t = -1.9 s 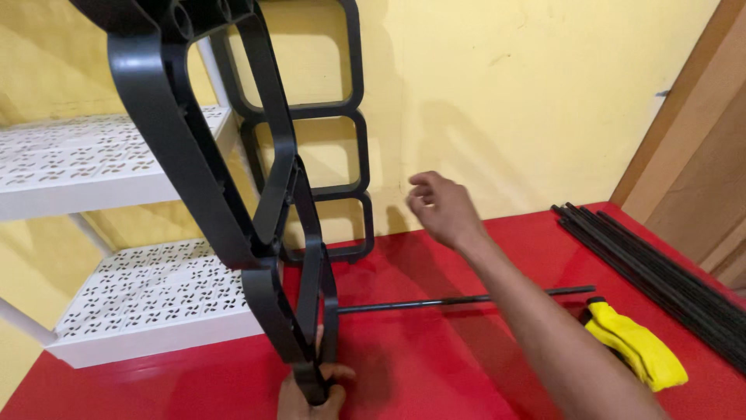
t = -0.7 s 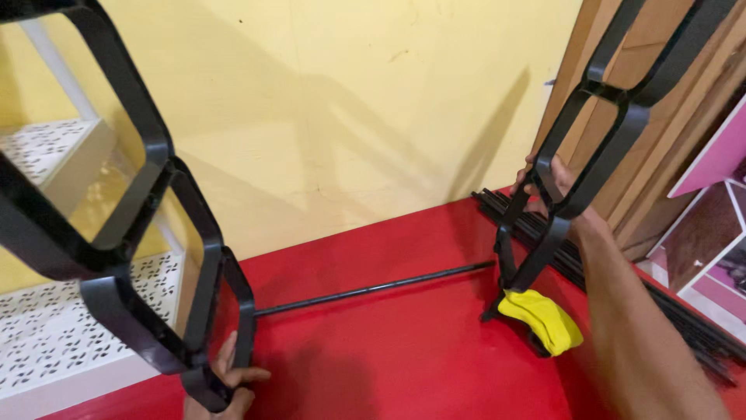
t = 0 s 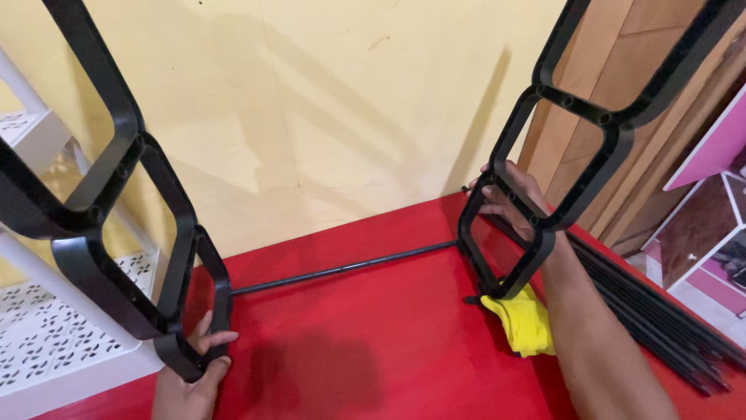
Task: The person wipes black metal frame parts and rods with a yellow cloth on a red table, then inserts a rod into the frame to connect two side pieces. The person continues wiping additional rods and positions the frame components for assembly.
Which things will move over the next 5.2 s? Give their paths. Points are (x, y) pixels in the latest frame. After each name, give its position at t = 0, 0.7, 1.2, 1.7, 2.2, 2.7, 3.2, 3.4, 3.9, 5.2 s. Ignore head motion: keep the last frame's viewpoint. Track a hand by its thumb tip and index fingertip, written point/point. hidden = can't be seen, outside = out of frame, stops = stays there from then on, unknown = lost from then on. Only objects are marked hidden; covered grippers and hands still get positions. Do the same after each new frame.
black plastic side frame: (117, 198) (98, 202) (182, 254) stops
black plastic side frame: (571, 111) (513, 116) (503, 107) (514, 101) (550, 112) (548, 78) (534, 100) (533, 101) (534, 98) (516, 94)
black metal rod: (345, 268) (345, 268) (345, 268) (345, 268) (345, 268) (334, 268) (335, 257) stops
left hand: (222, 364)/(227, 342) (228, 364)/(189, 337) (385, 306)/(381, 279) (500, 279)/(479, 263) (489, 298)/(472, 276) (401, 258)/(389, 242) (392, 237)/(386, 236) stops
right hand: (484, 189)/(484, 172) (468, 188)/(467, 172) (465, 189)/(462, 172) (473, 195)/(471, 188) (508, 207)/(509, 171) (550, 174)/(550, 160) (546, 185)/(543, 175) (544, 179)/(544, 170) (549, 179)/(552, 170) (498, 258)/(468, 218)

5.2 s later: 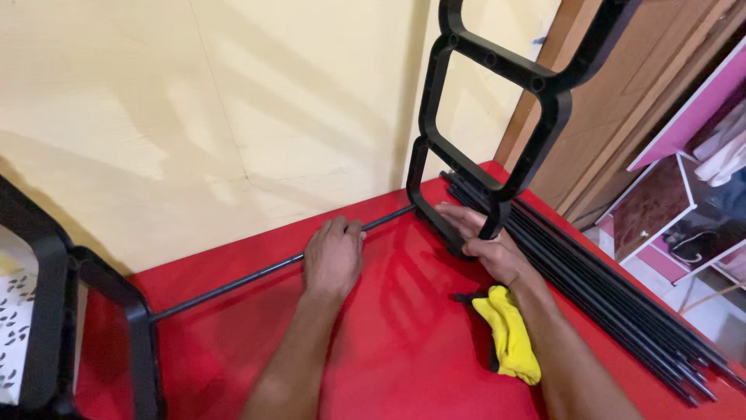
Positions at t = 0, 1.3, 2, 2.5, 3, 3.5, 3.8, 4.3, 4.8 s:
black plastic side frame: (49, 292) (49, 292) (49, 292) (49, 292) (49, 292) outside (0, 199) outside outside
black plastic side frame: (495, 70) (492, 65) (479, 72) (489, 81) (489, 81) (489, 81) (489, 81) (489, 81) (499, 63)
black metal rod: (286, 262) (282, 259) (288, 256) (294, 253) (294, 253) (310, 251) (316, 247) (303, 251) (306, 238)
left hand: (362, 234)/(356, 233) (347, 239)/(353, 231) (354, 238)/(356, 229) (266, 336)/(268, 299) (171, 414)/(77, 401) (194, 391)/(176, 352) (186, 390)/(141, 328) (202, 404)/(149, 365) (240, 287)/(199, 279)
right hand: (473, 255)/(440, 210) (465, 264)/(450, 260) (458, 264)/(435, 243) (516, 196)/(543, 129) (313, 255)/(305, 234) (208, 289)/(214, 287) (211, 289)/(208, 282) (368, 221)/(359, 201) (419, 211)/(427, 202)

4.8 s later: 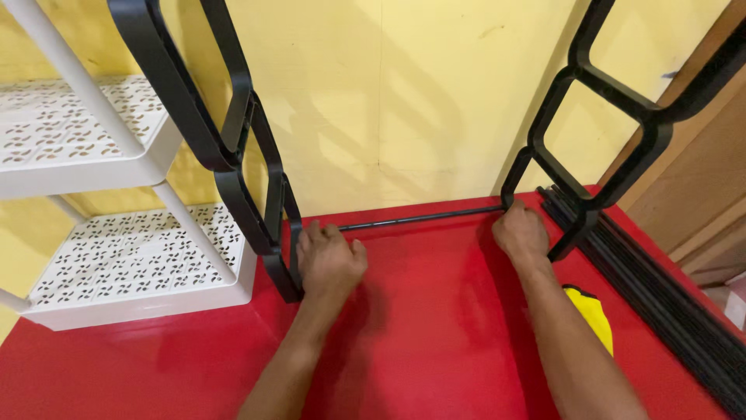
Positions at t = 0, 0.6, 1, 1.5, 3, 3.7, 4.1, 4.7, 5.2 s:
black plastic side frame: (235, 134) (236, 130) (227, 135) (227, 127) (253, 137) stops
black plastic side frame: (612, 93) (601, 103) (596, 101) (590, 95) (588, 110) stops
black metal rod: hidden hidden hidden hidden (669, 325) outside (657, 288) (445, 303) (461, 301)
left hand: (358, 243)/(331, 231) (337, 239)/(317, 244) (335, 240)/(309, 240) (335, 247)/(304, 237) (495, 306)/(505, 286) (475, 302)/(485, 280) (438, 285)/(428, 234) (333, 326)/(331, 313) (352, 329)/(350, 311)
right hand: (508, 217)/(516, 210) (506, 235)/(515, 218) (505, 234)/(513, 218) (495, 227)/(507, 208) (625, 304)/(631, 307) outside (686, 316)/(690, 302) (509, 299)/(502, 281) (585, 328)/(600, 296)

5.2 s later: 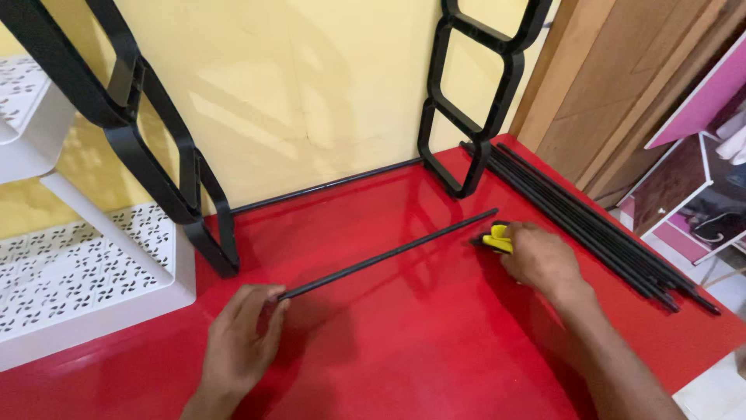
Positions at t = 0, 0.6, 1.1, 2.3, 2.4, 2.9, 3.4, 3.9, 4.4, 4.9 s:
black metal rod: (387, 254) (397, 248) (400, 247) (396, 250) (396, 248) (394, 249) (387, 246) (382, 244) (386, 243) (390, 239)
yellow cloth with black trim: (499, 239) (320, 284) (340, 285) (355, 285) (363, 276) (347, 282) (328, 293) (324, 298) (337, 287) (352, 272)
left hand: (285, 303)/(280, 285) (302, 298)/(299, 284) (305, 300)/(298, 294) (310, 301)/(302, 295) (313, 301)/(304, 295) (309, 302)/(301, 295) (302, 296)/(300, 285) (301, 297)/(306, 282) (302, 297)/(301, 283) (301, 297)/(299, 286)
right hand: (498, 259)/(507, 229) (354, 293)/(325, 273) (365, 292)/(337, 263) (371, 298)/(355, 272) (374, 286)/(364, 262) (371, 293)/(338, 267) (351, 307)/(332, 285) (356, 313)/(330, 296) (362, 303)/(339, 280) (370, 288)/(351, 264)

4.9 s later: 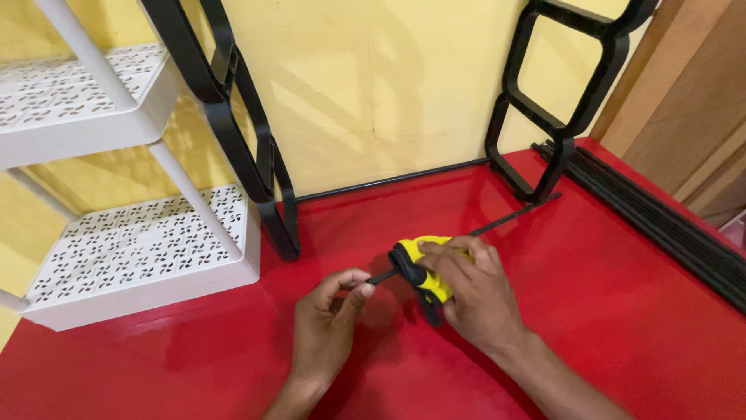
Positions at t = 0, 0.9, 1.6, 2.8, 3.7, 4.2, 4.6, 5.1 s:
yellow cloth with black trim: (425, 266) (431, 263) (396, 290) (400, 289) (422, 255) (419, 249) (431, 245) (421, 252)
left hand: (368, 288)/(366, 277) (367, 286)/(362, 279) (367, 286)/(363, 274) (378, 296)/(351, 265) (378, 281)/(386, 260) (381, 263)/(388, 241) (381, 265)/(383, 243) (384, 258)/(380, 246)
right hand: (437, 286)/(420, 260) (451, 284)/(427, 249) (424, 306)/(398, 274) (415, 299)/(405, 275) (446, 269)/(422, 231) (440, 264)/(423, 222) (442, 264)/(435, 221) (439, 265)/(434, 225)

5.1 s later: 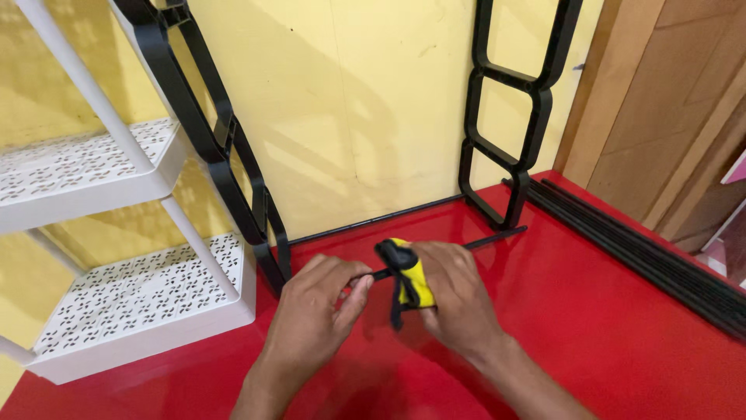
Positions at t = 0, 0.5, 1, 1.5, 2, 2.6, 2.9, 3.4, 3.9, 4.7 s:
black metal rod: (437, 254) (437, 258) (453, 251) (477, 234) (476, 228) (484, 214) (495, 213) (484, 218) (468, 245) (454, 254)
yellow cloth with black trim: (406, 278) (399, 284) (429, 267) (413, 273) (405, 283) (406, 284) (442, 254) (430, 264) (410, 286) (451, 253)
left hand: (369, 283)/(366, 272) (371, 283)/(363, 278) (363, 287)/(358, 280) (384, 291)/(373, 294) (387, 289)/(376, 297) (375, 283)/(357, 314) (378, 284)/(359, 318) (375, 282)/(354, 319) (380, 290)/(362, 294) (378, 291)/(353, 292)
right hand: (423, 290)/(414, 252) (415, 293)/(409, 255) (443, 267)/(437, 244) (425, 276)/(414, 247) (413, 287)/(403, 256) (415, 279)/(403, 262) (434, 259)/(438, 238) (417, 269)/(427, 245) (417, 287)/(407, 255) (456, 264)/(451, 231)

